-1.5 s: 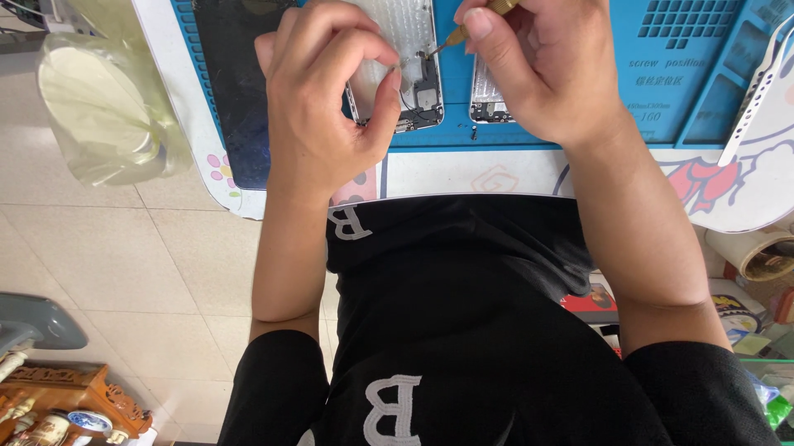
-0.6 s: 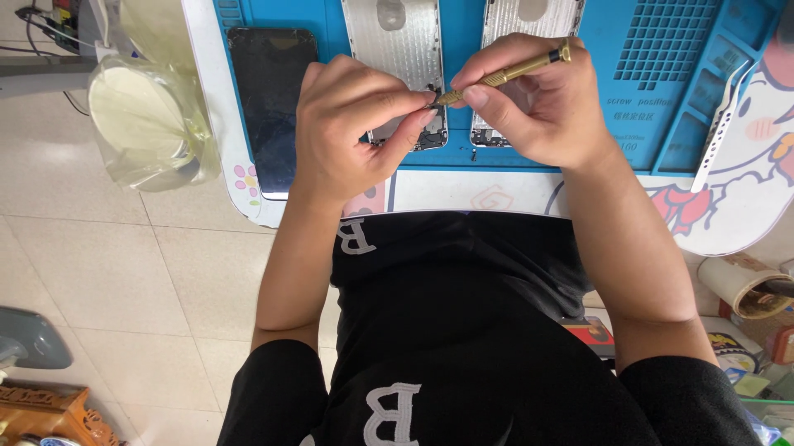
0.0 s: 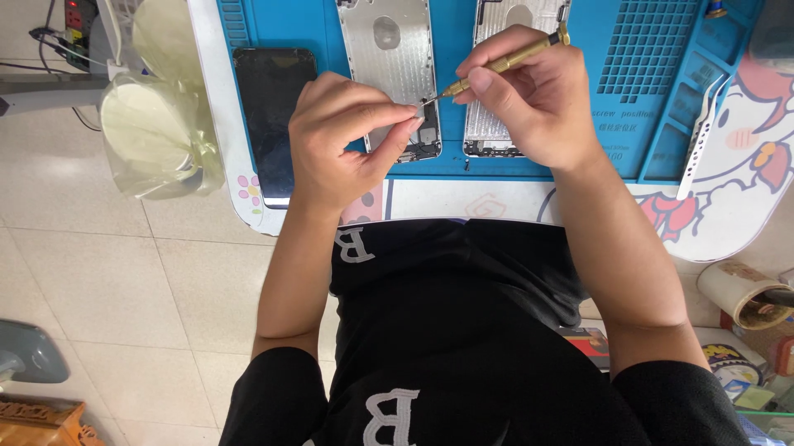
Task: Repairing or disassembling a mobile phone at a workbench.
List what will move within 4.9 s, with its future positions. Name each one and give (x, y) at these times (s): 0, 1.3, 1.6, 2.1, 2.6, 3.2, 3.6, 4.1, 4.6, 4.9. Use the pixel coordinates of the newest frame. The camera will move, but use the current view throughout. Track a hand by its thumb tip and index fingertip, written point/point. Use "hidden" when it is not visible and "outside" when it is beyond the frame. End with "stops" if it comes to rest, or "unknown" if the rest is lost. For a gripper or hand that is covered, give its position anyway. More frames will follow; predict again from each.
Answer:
gold precision screwdriver: (502, 64) (496, 84) (497, 78) (500, 68) (500, 70) (496, 72) (495, 72) stops
tiny silver metal bracket: (418, 108) (418, 115) (408, 122) (402, 117) (409, 114) (412, 115) stops
left hand: (417, 118)/(409, 113) (418, 122)/(403, 119) (414, 130)/(401, 109) (401, 134)/(384, 114) (413, 129)/(399, 111) (416, 128)/(411, 108) (414, 126)/(413, 105) (411, 127)/(407, 112) (403, 129)/(410, 113) (412, 126)/(419, 109)
right hand: (475, 77)/(470, 70) (466, 99)/(463, 95) (468, 92)/(468, 90) (474, 78)/(471, 70) (473, 79)/(468, 70) (469, 81)/(466, 75) (471, 79)/(467, 76) (474, 84)/(468, 76) (469, 84)/(466, 80) (469, 87)/(465, 82)

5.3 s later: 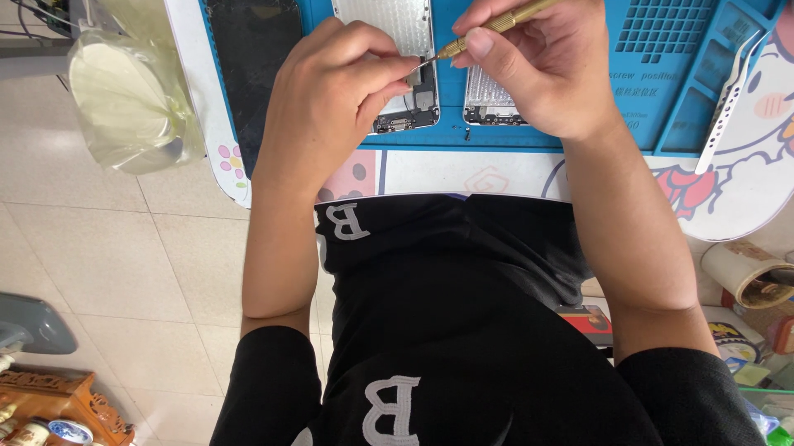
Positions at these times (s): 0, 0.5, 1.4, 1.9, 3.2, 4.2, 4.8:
gold precision screwdriver: (504, 22) (503, 21) (500, 21) (502, 21) hidden (504, 27) (491, 42)
right hand: (476, 35)/(472, 30) (478, 37)/(472, 30) (478, 37)/(472, 30) (482, 27)/(477, 38) outside/(643, 1) (484, 39)/(482, 38) (458, 60)/(466, 61)

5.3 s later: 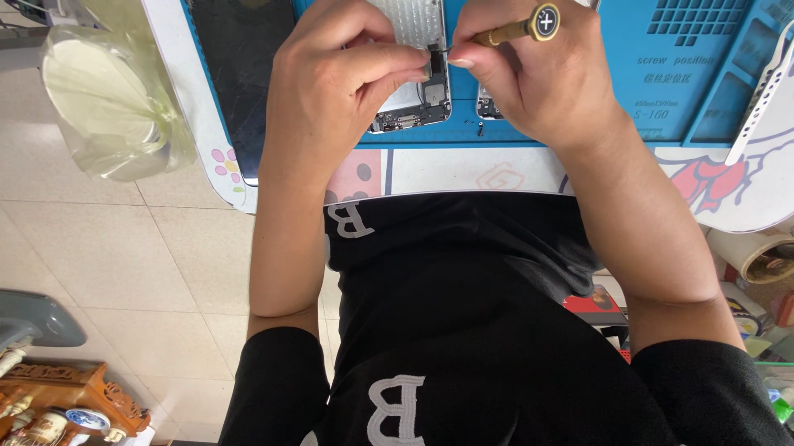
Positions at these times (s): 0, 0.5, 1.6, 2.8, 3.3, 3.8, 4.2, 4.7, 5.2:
gold precision screwdriver: (502, 33) (471, 47) hidden hidden (521, 59) (554, 61) (562, 56) (565, 53) (566, 49)
left hand: (421, 77)/(417, 54) (418, 76)/(416, 56) (420, 81)/(408, 63) (420, 81)/(409, 64) (410, 60)/(413, 46) (419, 65)/(416, 46) (446, 99)/(435, 90) (440, 83)/(424, 78) (378, 8)/(364, 14)
right hand: (459, 61)/(474, 49) (445, 75)/(471, 45) (428, 81)/(505, 53) (450, 66)/(481, 59) (500, 48)/(496, 69) (566, 43)/(539, 62) (572, 37)/(545, 49) (576, 37)/(551, 44) (575, 33)/(555, 36)

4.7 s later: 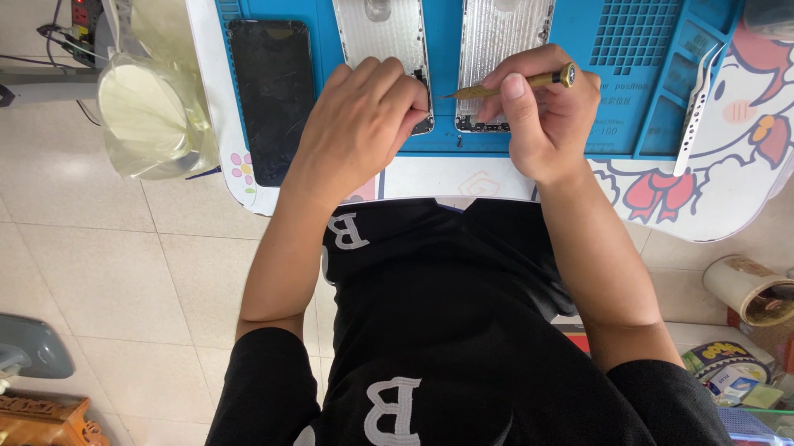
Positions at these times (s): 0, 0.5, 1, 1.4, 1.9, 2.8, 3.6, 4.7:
gold precision screwdriver: (511, 84) (513, 83) (510, 80) (514, 80) (504, 89) (496, 81) (498, 76) (492, 87)
left hand: (424, 109)/(411, 105) (377, 52)/(366, 55) (402, 68)/(379, 54) (414, 77)/(396, 64) (411, 70)/(402, 34) (420, 76)/(408, 23) (422, 76)/(415, 23) (372, 64)/(386, 43)
right hand: (515, 72)/(502, 79) (516, 71)/(505, 75) (516, 71)/(508, 73) (522, 72)/(511, 80) (506, 91)/(498, 82) (492, 83)/(486, 75) (499, 73)/(493, 72) (481, 88)/(487, 77)

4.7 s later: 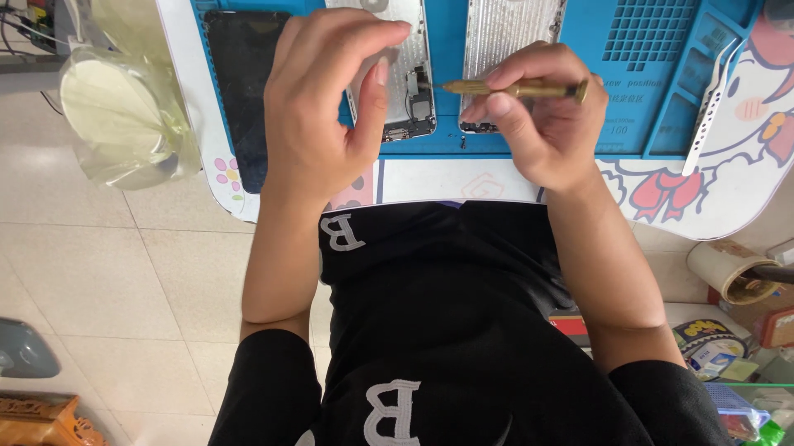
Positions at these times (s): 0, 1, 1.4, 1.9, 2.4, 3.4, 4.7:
gold precision screwdriver: (511, 89) (457, 82) (451, 93) (445, 97) (443, 98) (436, 105) (406, 106)
left hand: (375, 64)/(394, 42) (367, 107)/(390, 92) (369, 106)/(391, 92) (367, 106)/(390, 92) (362, 112)/(389, 98) (367, 108)/(386, 102) (365, 108)/(383, 109)
right hand: (499, 91)/(505, 77) (433, 97)/(429, 84) (429, 116)/(427, 94) (409, 120)/(422, 102) (412, 124)/(426, 99) (399, 124)/(405, 90) (419, 116)/(444, 87)

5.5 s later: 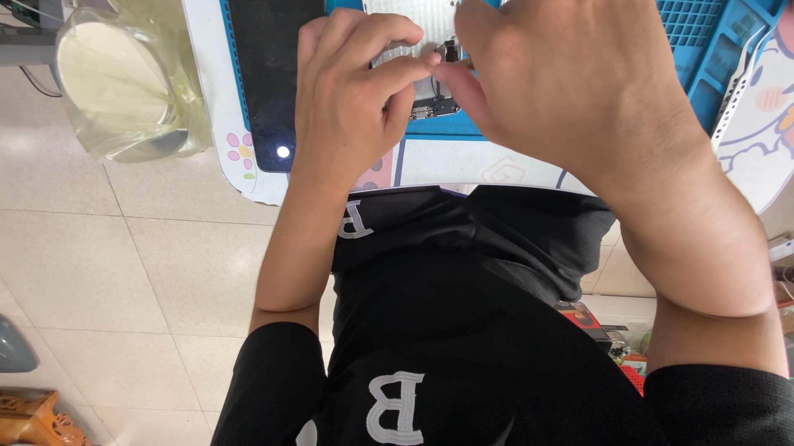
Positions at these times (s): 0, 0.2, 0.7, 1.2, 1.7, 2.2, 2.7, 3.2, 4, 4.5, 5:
gold precision screwdriver: (471, 61) (474, 61) (482, 62) (595, 77) (589, 89) (617, 73) (621, 73) (657, 61) (650, 54) (575, 133) (556, 147)
small black phone part: hidden hidden hidden (495, 117) (495, 117) (495, 117) (503, 111) (517, 127) (542, 155) (510, 158) (498, 183)
left hand: (406, 72)/(433, 62) (407, 70)/(434, 61) (411, 69)/(437, 60) (408, 64)/(438, 45) (443, 69)/(454, 53) (507, 127)/(486, 126) (498, 117)/(491, 118) (500, 113)/(489, 111) (535, 153)/(536, 144) (502, 152)/(514, 154) (485, 178)/(498, 175)
right hand: (462, 76)/(493, 45) (463, 77)/(501, 50) (459, 72)/(499, 64) (585, 72)/(608, 69) (582, 78)/(602, 77) (622, 67)/(637, 69) (623, 66)/(640, 68) (665, 73)/(684, 76) (619, 80)/(596, 79) (512, 162)/(535, 142) (498, 179)/(515, 164)

